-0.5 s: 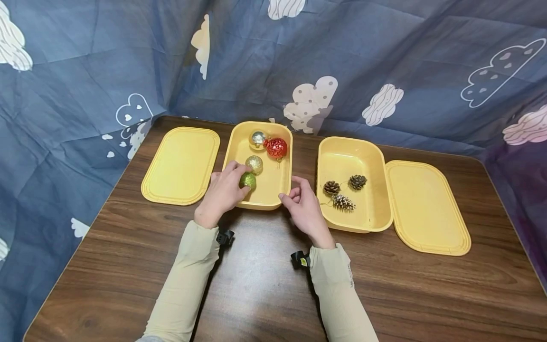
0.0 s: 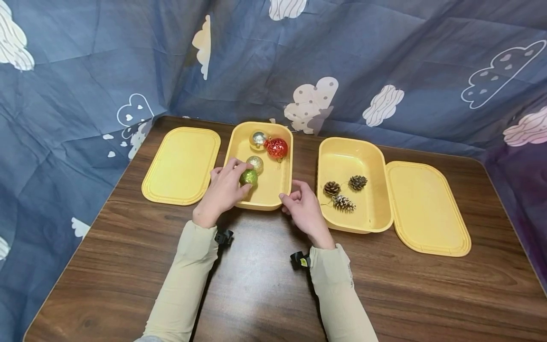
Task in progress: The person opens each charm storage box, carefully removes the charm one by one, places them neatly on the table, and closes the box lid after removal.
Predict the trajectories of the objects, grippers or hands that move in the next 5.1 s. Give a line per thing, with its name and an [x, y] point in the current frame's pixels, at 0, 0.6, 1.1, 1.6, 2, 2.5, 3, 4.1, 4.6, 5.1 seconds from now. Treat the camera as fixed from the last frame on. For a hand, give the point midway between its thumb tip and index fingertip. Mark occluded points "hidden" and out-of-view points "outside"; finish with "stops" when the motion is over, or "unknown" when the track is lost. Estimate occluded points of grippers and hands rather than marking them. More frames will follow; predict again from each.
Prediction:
green glitter ball ornament: [249, 178] [247, 171] [245, 166] [244, 163] [243, 162] [233, 173] [226, 190] [227, 220] [229, 225] [228, 226]
left hand: [261, 177] [259, 169] [256, 164] [255, 162] [255, 159] [246, 170] [238, 190] [235, 220] [237, 223] [237, 224]

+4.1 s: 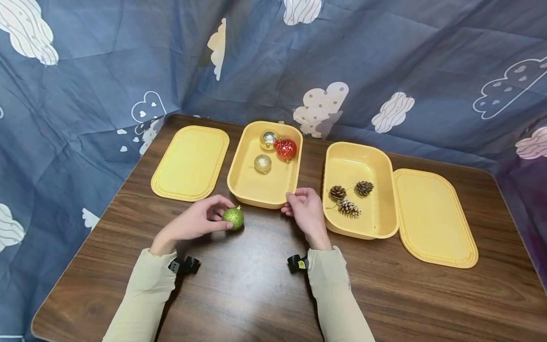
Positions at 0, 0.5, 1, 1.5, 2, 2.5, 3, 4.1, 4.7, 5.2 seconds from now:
green glitter ball ornament: [233, 219] [235, 223] [234, 224] [235, 223] [243, 219] [247, 217] stops
left hand: [241, 218] [243, 222] [243, 222] [243, 221] [244, 218] [243, 216] [242, 216] [263, 177] [272, 165] [272, 171]

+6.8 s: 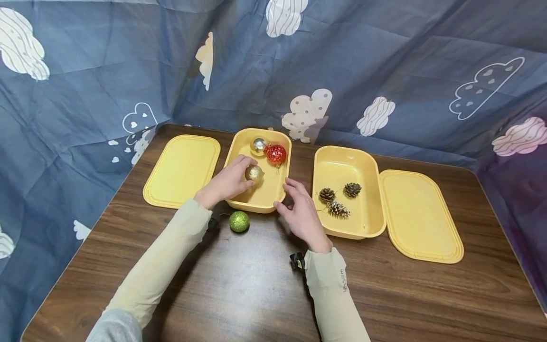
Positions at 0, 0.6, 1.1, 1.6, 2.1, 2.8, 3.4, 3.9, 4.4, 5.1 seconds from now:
gold glitter ball ornament: [254, 175] [249, 168] [243, 171] [242, 177] [246, 191] [248, 204] [252, 214] [256, 218] [263, 226] [269, 230]
left hand: [264, 173] [260, 168] [252, 170] [248, 178] [253, 191] [257, 204] [260, 215] [266, 221] [274, 228] [281, 229]

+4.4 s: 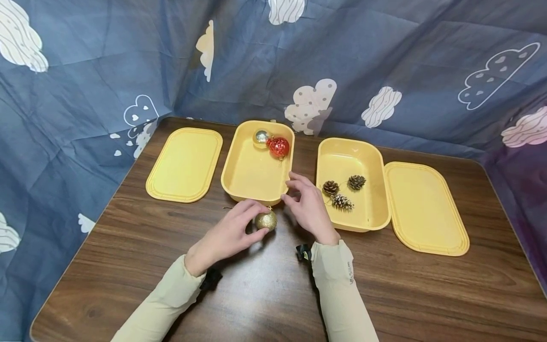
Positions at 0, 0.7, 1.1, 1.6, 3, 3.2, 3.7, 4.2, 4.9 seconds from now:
left hand: [278, 222] [285, 223] [286, 226] [285, 224] [272, 203] [251, 176] [233, 169] stops
right hand: [293, 190] [293, 190] [294, 189] [312, 181] [398, 205] [399, 205] [394, 165] [311, 137] [284, 151]

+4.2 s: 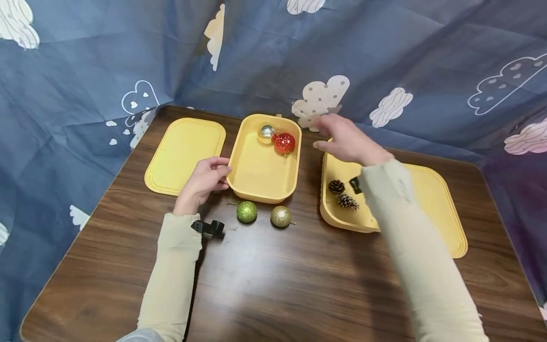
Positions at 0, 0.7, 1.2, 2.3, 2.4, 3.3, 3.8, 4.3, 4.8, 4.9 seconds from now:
red ball ornament: [285, 143] [281, 146] [279, 156] [276, 157] [277, 156] [310, 133] [332, 160] [346, 185] [344, 197] [340, 202]
right hand: [323, 136] [291, 148] [290, 153] [286, 157] [285, 157] [315, 132] [338, 159] [350, 185] [351, 198] [347, 202]

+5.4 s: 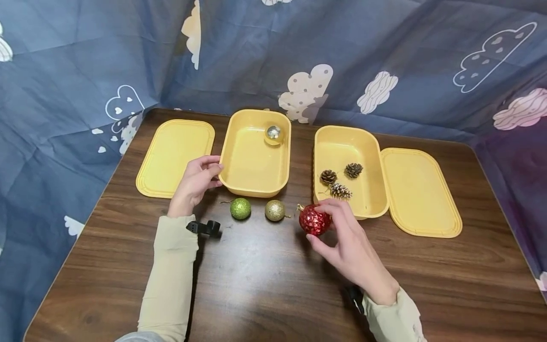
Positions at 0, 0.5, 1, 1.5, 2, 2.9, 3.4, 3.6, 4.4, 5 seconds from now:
red ball ornament: [315, 219] [321, 236] [317, 231] [317, 224] [316, 222] [315, 217] stops
right hand: [322, 223] [325, 240] [325, 232] [327, 225] [327, 223] [333, 221] [347, 219] [352, 205] [319, 151] [291, 145]

